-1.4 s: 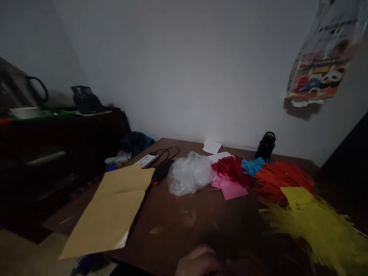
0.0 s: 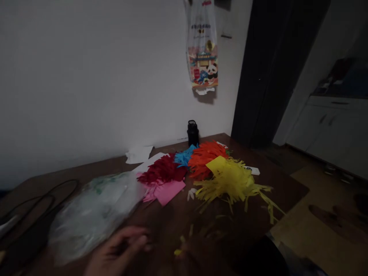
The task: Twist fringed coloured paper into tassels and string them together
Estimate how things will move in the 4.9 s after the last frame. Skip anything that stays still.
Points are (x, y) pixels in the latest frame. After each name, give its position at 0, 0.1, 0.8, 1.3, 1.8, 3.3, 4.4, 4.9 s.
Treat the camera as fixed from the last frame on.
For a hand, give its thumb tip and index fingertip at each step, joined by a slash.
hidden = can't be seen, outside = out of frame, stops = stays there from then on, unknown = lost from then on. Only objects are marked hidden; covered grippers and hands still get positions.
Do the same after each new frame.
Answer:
yellow twisted paper tassel: (198, 238) (200, 241) (207, 256) (205, 261) (204, 267) (198, 268) outside (119, 248)
right hand: outside/(176, 259) outside/(179, 261) outside/(186, 274) outside outside outside outside (232, 205)/(226, 198)

